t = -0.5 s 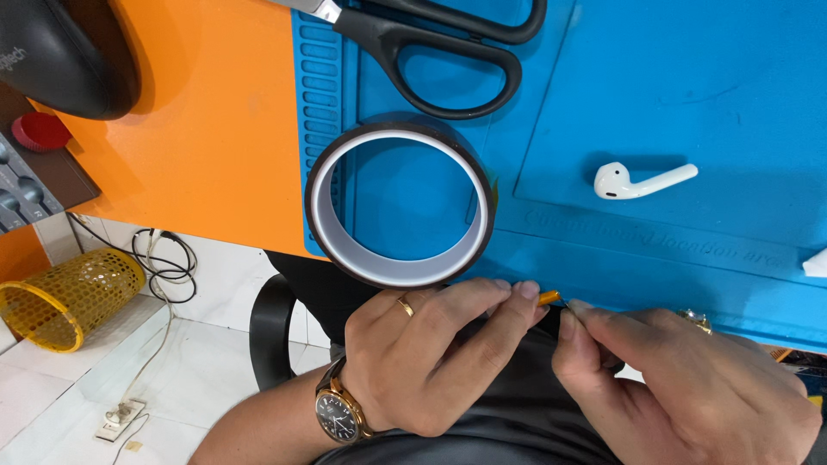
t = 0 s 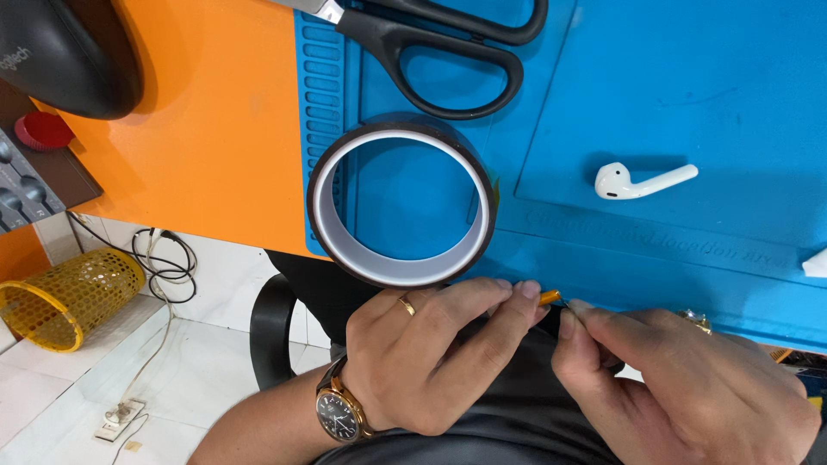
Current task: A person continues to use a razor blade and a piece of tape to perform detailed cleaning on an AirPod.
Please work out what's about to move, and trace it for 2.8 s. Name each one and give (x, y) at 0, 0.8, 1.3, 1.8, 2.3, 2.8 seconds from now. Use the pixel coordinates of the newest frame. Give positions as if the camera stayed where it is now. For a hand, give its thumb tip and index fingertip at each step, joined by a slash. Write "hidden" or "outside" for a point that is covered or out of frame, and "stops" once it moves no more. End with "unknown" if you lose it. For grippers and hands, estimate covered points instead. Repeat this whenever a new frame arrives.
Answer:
silver razor blade: (565, 304) (567, 304) (576, 305) (758, 236) stops
small cylinder wrapped in amber tape: (549, 297) (548, 293) (545, 292) (549, 300) (618, 451) (639, 464)
left hand: (544, 321)/(537, 299) (554, 326)/(536, 301) (551, 322)/(532, 302) (547, 325)/(542, 303) (607, 453)/(610, 456) outside
right hand: (569, 316)/(587, 336) (564, 318)/(584, 329) (583, 320)/(595, 323) (708, 334)/(731, 281) (620, 449)/(604, 420) (641, 464)/(624, 437)

